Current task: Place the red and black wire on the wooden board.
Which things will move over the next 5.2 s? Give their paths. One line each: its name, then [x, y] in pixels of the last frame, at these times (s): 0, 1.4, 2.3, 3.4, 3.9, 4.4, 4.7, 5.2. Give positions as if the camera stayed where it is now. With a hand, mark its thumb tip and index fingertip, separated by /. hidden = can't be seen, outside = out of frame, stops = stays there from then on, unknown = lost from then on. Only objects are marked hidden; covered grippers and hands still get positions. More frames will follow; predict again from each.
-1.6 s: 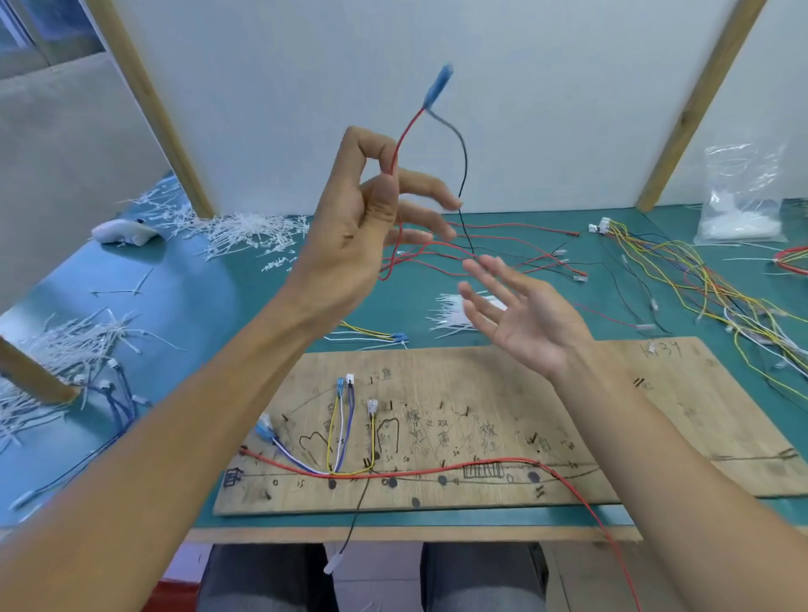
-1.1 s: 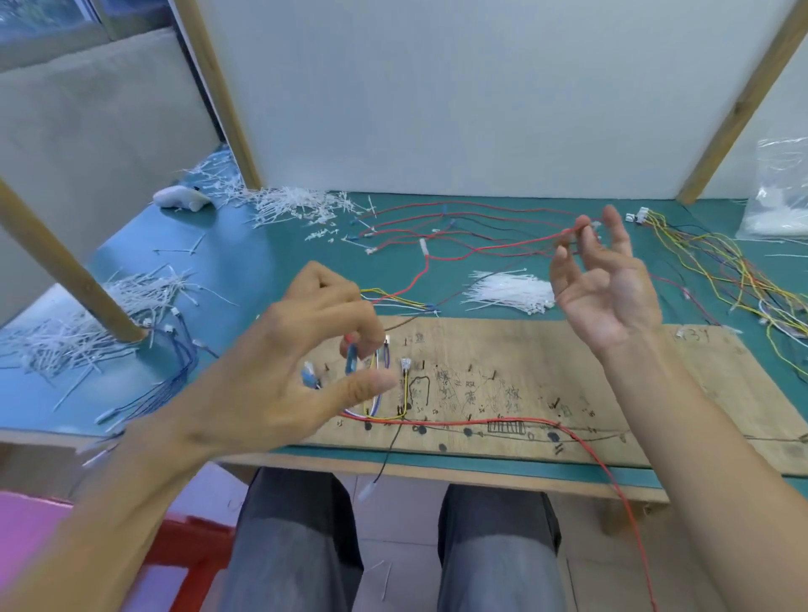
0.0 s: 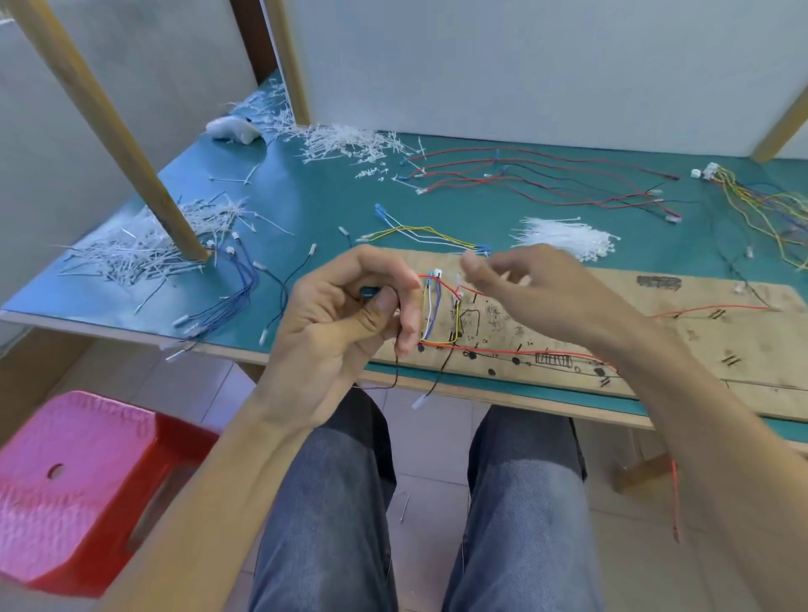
red and black wire: [486, 295] [495, 320] [494, 329] [473, 349] [455, 339] [453, 332] [454, 333] [455, 338]
left hand: [399, 293]/[415, 288] [366, 351]/[375, 342] [416, 403]/[434, 339] [419, 396]/[440, 344] [413, 397]/[437, 334] [416, 395]/[438, 336] [415, 394]/[437, 327] [407, 399]/[436, 341]
right hand: [463, 251]/[467, 298] [505, 307]/[499, 321] [489, 305]/[502, 324] [439, 312]/[455, 295] [452, 332]/[444, 329] [459, 337]/[461, 346] [450, 334]/[440, 327] [449, 351]/[457, 343]

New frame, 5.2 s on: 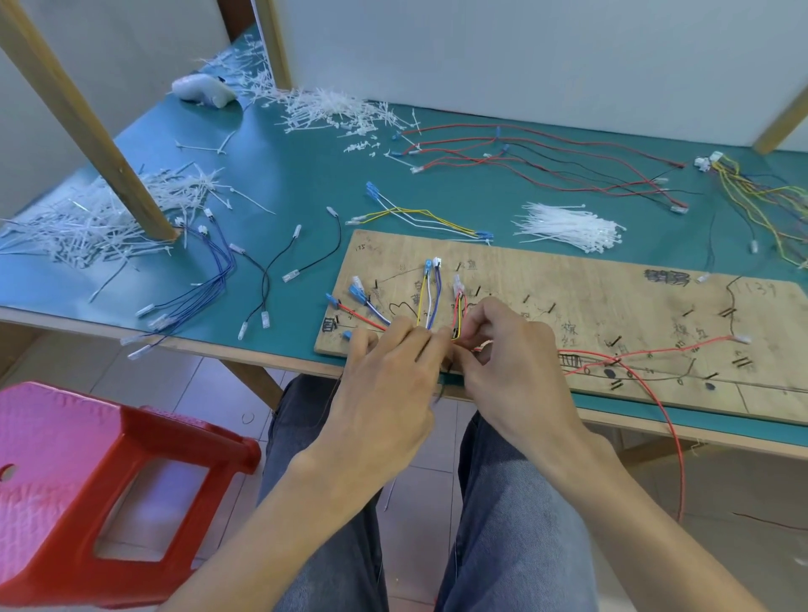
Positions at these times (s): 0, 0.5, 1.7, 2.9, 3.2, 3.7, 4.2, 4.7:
red and black wire: [460, 336] [468, 346] [482, 351] [521, 354] [526, 356] [540, 354] stops
right hand: [453, 350]/[464, 342] [478, 331]/[478, 315] [477, 371]/[477, 294] [663, 352]/[685, 374] [656, 367]/[715, 411] [734, 364]/[753, 391] [696, 391]/[730, 431] [733, 468]/[739, 501]

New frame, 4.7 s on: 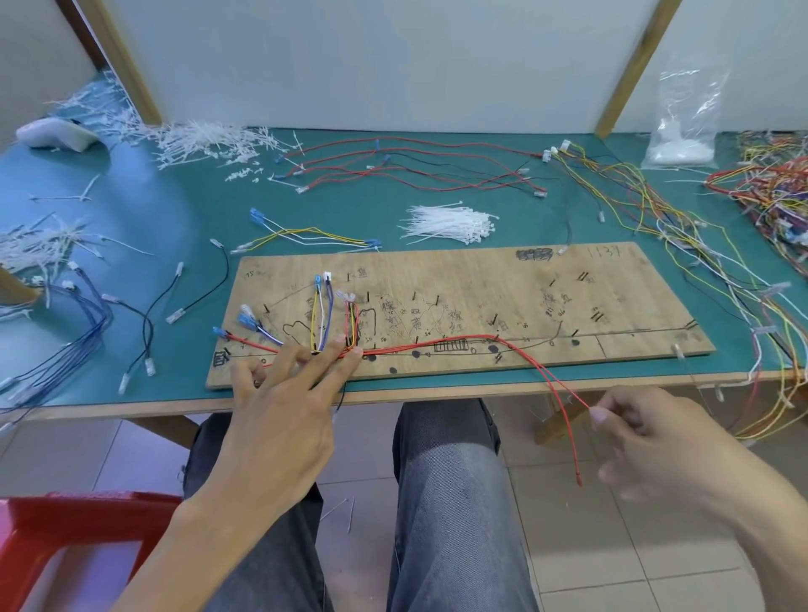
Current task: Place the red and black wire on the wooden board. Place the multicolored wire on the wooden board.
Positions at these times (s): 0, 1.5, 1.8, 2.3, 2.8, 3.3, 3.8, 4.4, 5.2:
multicolored wire: [675, 230] [675, 230] [675, 230] [675, 230] [675, 230] [675, 230] [675, 230] [675, 230] [660, 103]
left hand: [315, 413]/[346, 350] [321, 416]/[344, 345] [320, 423]/[344, 345] [315, 430]/[333, 354] [317, 428]/[337, 352] [320, 432]/[338, 378] [357, 370]/[377, 353] [475, 290]/[481, 292] [480, 290]/[487, 290]
right hand: [595, 408]/[600, 435] [529, 362]/[495, 341] [524, 388]/[501, 343] [525, 390]/[501, 343] [508, 378]/[500, 333] [498, 361]/[487, 338] [518, 328]/[510, 307] [603, 203]/[592, 202] [591, 149]/[598, 164]

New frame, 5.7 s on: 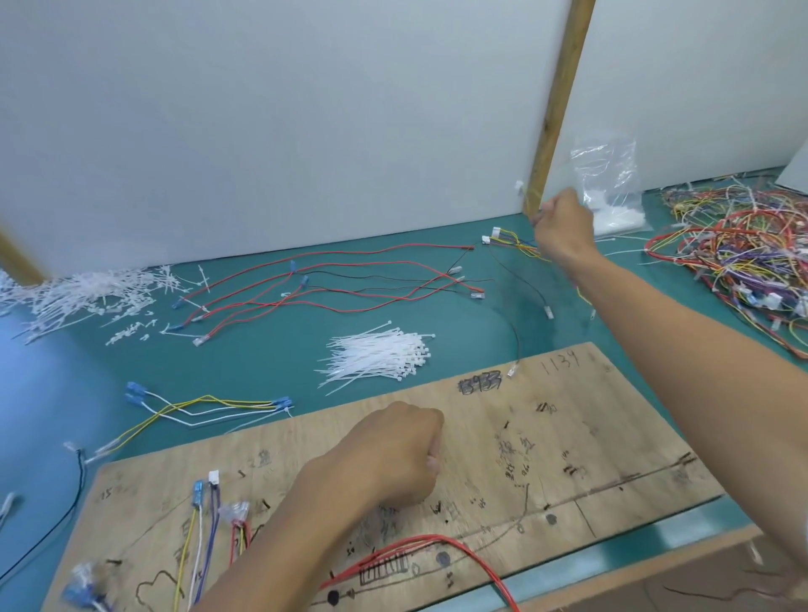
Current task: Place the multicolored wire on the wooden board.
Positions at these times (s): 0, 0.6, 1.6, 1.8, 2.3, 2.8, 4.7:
multicolored wire: [586, 297] [706, 359] [749, 412] [722, 432] outside hidden hidden
left hand: [418, 452]/[427, 455] [456, 416]/[448, 414] [513, 278]/[543, 286] [484, 275]/[524, 277] [489, 229]/[537, 215] [410, 309]/[410, 306] unknown
right hand: [552, 218]/[550, 216] [669, 129]/[662, 145] [626, 289]/[596, 281] [619, 288]/[590, 255] [657, 508]/[661, 514] outside unknown

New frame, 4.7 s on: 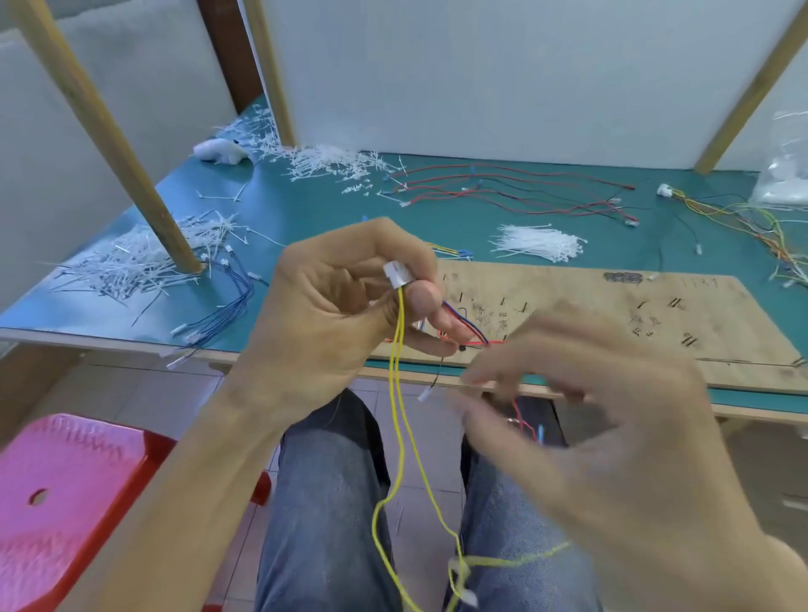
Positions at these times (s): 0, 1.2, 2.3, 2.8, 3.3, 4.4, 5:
multicolored wire: [486, 379] [453, 370] [451, 359] [430, 351] [459, 355] [489, 358] [459, 407]
left hand: [437, 281]/[423, 291] [346, 300]/[349, 303] [331, 311]/[329, 315] [339, 316]/[335, 321] stops

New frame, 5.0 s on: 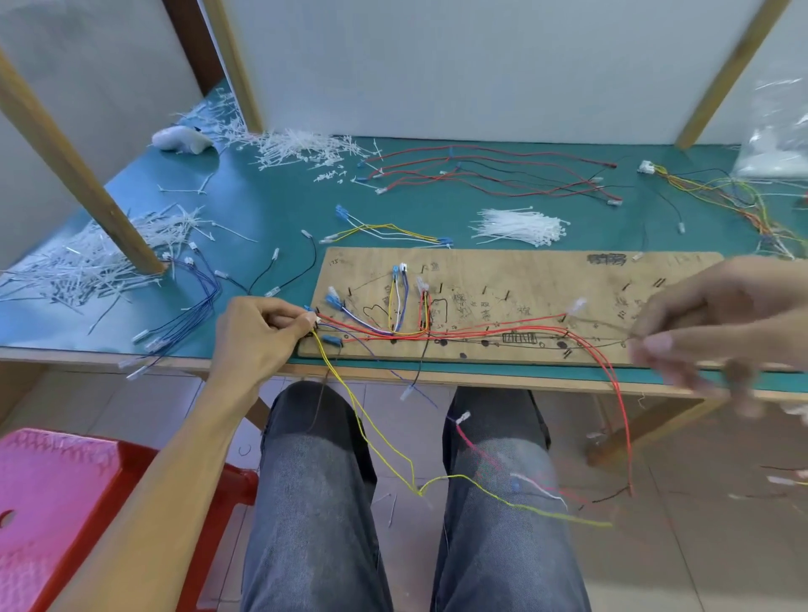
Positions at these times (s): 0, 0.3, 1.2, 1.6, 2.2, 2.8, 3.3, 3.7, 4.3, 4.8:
multicolored wire: [442, 406] [439, 393] [438, 392] [440, 391] [477, 394] [470, 390] [465, 392] [466, 388] [473, 394] [427, 394]
left hand: [314, 317]/[312, 320] [316, 315]/[313, 316] [311, 322]/[312, 319] [314, 315]/[314, 298] [466, 385]/[463, 333] [456, 378]/[457, 335] [447, 378]/[455, 336] [444, 376]/[459, 333] [448, 392]/[465, 336] [532, 432]/[536, 388]
right hand: [641, 347]/[628, 356] [552, 331]/[551, 377] [581, 330]/[585, 307] [580, 328]/[588, 319] [558, 311]/[569, 310] [524, 275]/[536, 280] [509, 287]/[516, 287] [539, 268]/[545, 263] [507, 279]/[516, 275] [515, 285]/[498, 280]

